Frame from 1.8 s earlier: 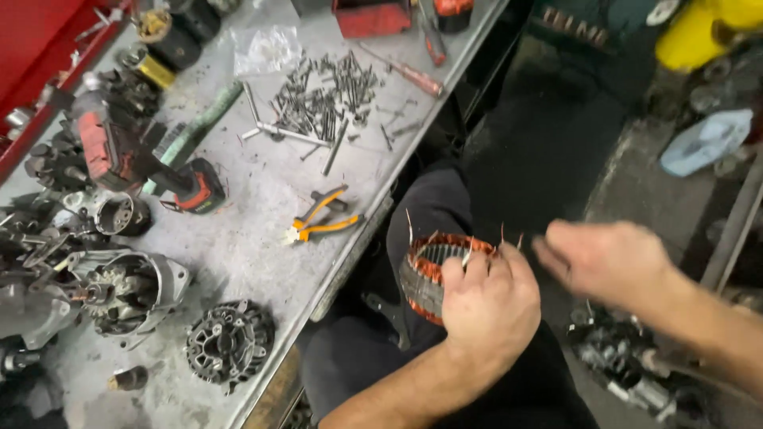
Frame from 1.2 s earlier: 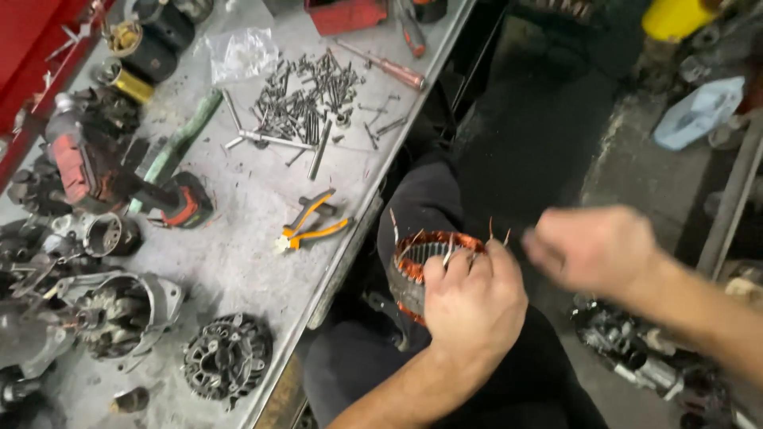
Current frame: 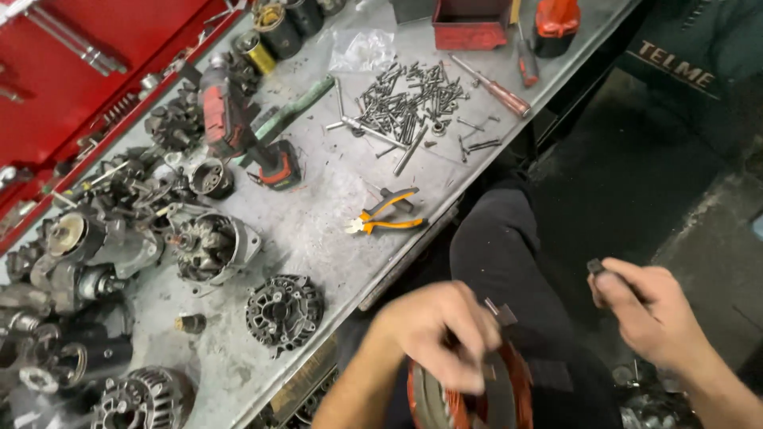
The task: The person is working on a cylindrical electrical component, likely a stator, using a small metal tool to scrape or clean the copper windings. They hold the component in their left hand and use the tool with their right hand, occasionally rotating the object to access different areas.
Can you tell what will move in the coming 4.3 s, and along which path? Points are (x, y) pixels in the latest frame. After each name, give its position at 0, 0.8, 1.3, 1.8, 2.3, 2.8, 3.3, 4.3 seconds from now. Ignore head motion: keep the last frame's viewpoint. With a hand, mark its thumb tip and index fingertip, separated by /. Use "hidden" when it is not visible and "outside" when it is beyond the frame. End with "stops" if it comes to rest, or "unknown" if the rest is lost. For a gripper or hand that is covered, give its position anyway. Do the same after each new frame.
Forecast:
copper-wound alternator stator: (470, 387) outside outside outside outside outside outside outside
small flat metal scraper blade: (598, 272) (534, 370) (530, 406) hidden hidden hidden hidden (535, 417)
left hand: (479, 391)/(465, 375) (510, 411)/(515, 410) (508, 425)/(520, 412) outside outside outside outside outside/(521, 428)
right hand: (596, 279)/(598, 298) (521, 402)/(523, 385) (537, 404)/(559, 405) outside outside outside (558, 409)/(580, 408) (543, 422)/(554, 412)

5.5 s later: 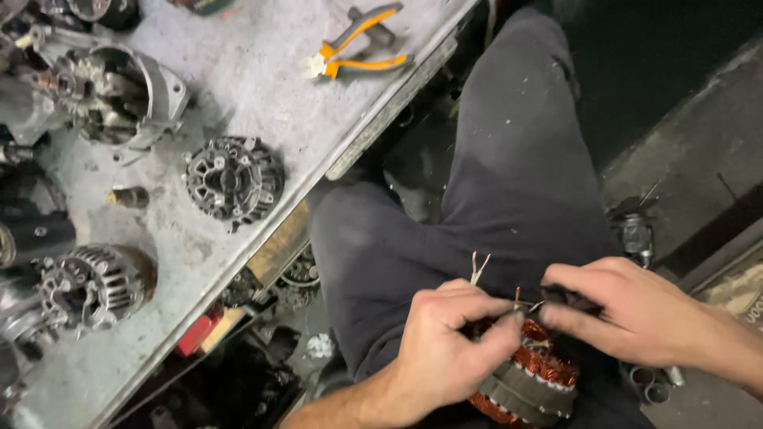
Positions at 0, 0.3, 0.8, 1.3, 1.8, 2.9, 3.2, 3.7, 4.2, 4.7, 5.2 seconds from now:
copper-wound alternator stator: (522, 372) (528, 369) (541, 379) (530, 362) (549, 341) (549, 197) (542, 197) (538, 198) (536, 190) (527, 194) (543, 146)
small flat metal scraper blade: (560, 294) (556, 300) (548, 311) (574, 299) (609, 285) hidden hidden (565, 175) (585, 145) (606, 114) (629, 81)
left hand: (517, 326)/(520, 314) (523, 320)/(523, 312) (534, 328)/(531, 322) (526, 331)/(524, 323) (578, 325)/(570, 317) (582, 182)/(579, 166) (576, 183)/(574, 169) (556, 176)/(554, 161) (557, 182)/(556, 168) (568, 190)/(566, 174) (621, 127)/(599, 137)
right hand: (538, 324)/(546, 306) (558, 304)/(597, 304) (560, 313)/(599, 311) (554, 312)/(598, 315) (618, 297)/(652, 297) (589, 161)/(641, 165) (589, 165)/(639, 165) (580, 156)/(631, 166) (568, 163)/(622, 165) (600, 166)/(653, 171) (627, 114)/(682, 128)

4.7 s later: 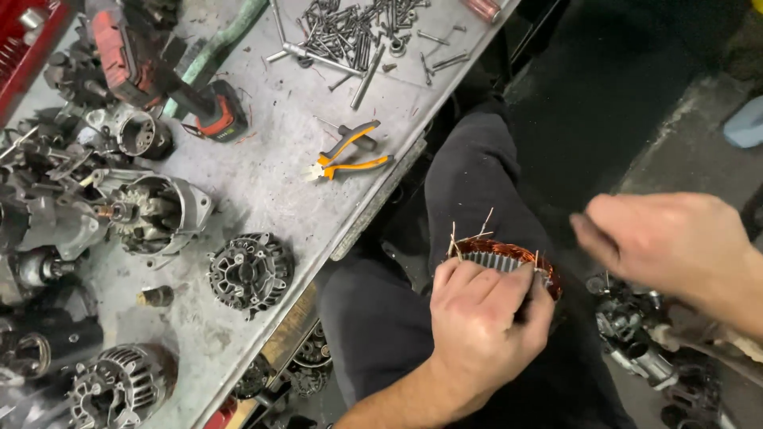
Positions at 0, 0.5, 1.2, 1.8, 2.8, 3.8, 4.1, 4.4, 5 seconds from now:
copper-wound alternator stator: (504, 286) (512, 243) (513, 225) (505, 231) (503, 244) (492, 236) (495, 229) (493, 234) (500, 229)
small flat metal scraper blade: (564, 208) (576, 182) hidden hidden hidden (534, 193) (548, 198) hidden hidden
left hand: (538, 281)/(532, 270) (571, 227)/(555, 235) (559, 219)/(552, 211) (554, 228)/(547, 218) (534, 212)/(528, 200) (533, 201)/(518, 217) (536, 210)/(523, 220) (554, 216)/(540, 210) (560, 209)/(546, 215)
right hand: (568, 249)/(611, 253) (580, 207)/(627, 218) (579, 202)/(620, 200) (568, 211)/(610, 215) (572, 199)/(609, 204) (542, 195)/(577, 200) (561, 183)/(594, 188) (570, 195)/(613, 205) (599, 190)/(629, 198)

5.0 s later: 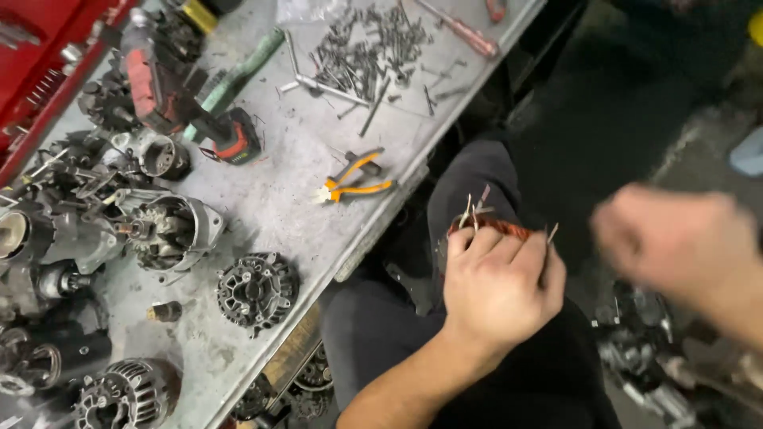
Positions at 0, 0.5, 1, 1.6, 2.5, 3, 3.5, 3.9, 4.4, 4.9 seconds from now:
copper-wound alternator stator: (495, 260) (476, 252) (470, 250) (487, 235) (489, 247) (494, 249) (493, 246) (495, 244) (491, 252) (501, 258)
small flat metal scraper blade: hidden hidden hidden hidden (528, 150) (509, 189) hidden hidden hidden (513, 201)
left hand: (550, 242)/(538, 247) (469, 227)/(469, 218) (453, 225)/(451, 221) (495, 197)/(494, 191) (478, 199)/(488, 191) (491, 205)/(495, 192) (486, 199)/(490, 191) (490, 200)/(495, 190) (485, 210)/(488, 197) (494, 209)/(498, 196)
right hand: (591, 222)/(620, 230) (503, 199)/(536, 202) (498, 171)/(527, 169) (492, 295)/(523, 251) (500, 176)/(520, 162) (514, 202)/(556, 203) (519, 184)/(563, 187) (517, 178)/(556, 180) (521, 177)/(563, 183) (522, 193)/(561, 198)

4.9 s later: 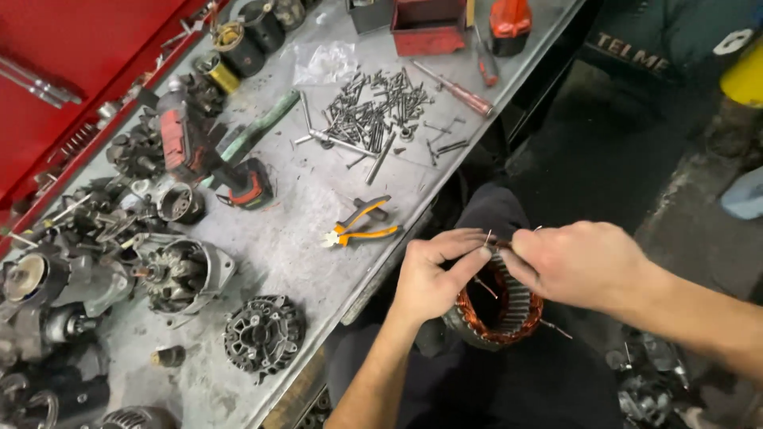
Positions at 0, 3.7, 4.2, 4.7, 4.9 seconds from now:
copper-wound alternator stator: (494, 298) (491, 278) (496, 278) (503, 275) (496, 281)
small flat metal scraper blade: (502, 243) (556, 252) (559, 254) (566, 249) (558, 252)
right hand: (509, 236)/(545, 239) (526, 275)/(541, 240) (534, 277)/(549, 240) (543, 267)/(553, 231) (535, 270)/(534, 246)

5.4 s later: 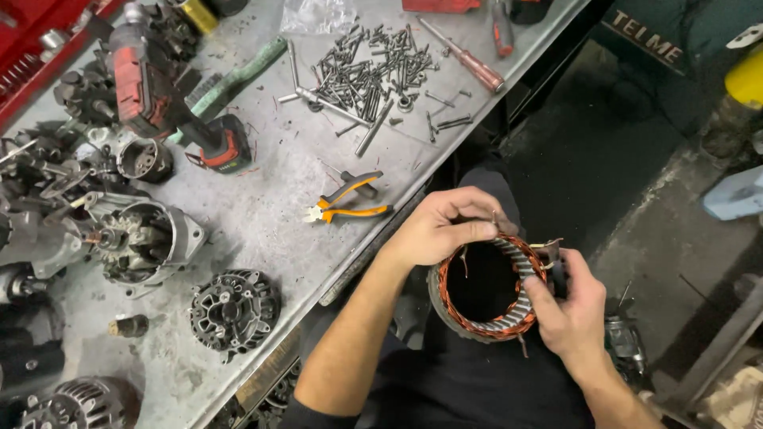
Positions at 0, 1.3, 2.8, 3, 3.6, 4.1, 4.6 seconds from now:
copper-wound alternator stator: (488, 286) (491, 289) (471, 287) (479, 299) (466, 301) (492, 300) (495, 302)
small flat metal scraper blade: (558, 267) (568, 245) (539, 242) (543, 265) (535, 245) (582, 254) (560, 212)
left hand: (490, 231)/(500, 219) (500, 246)/(503, 220) (490, 241)/(489, 229) (502, 265)/(500, 251) (482, 271)/(488, 246) (533, 265)/(540, 249) (523, 257)/(520, 248)
right hand: (530, 277)/(535, 254) (591, 248)/(547, 239) (545, 252)/(541, 248) (523, 283)/(539, 256) (511, 268)/(525, 253) (579, 264)/(580, 269) (555, 235)/(586, 245)

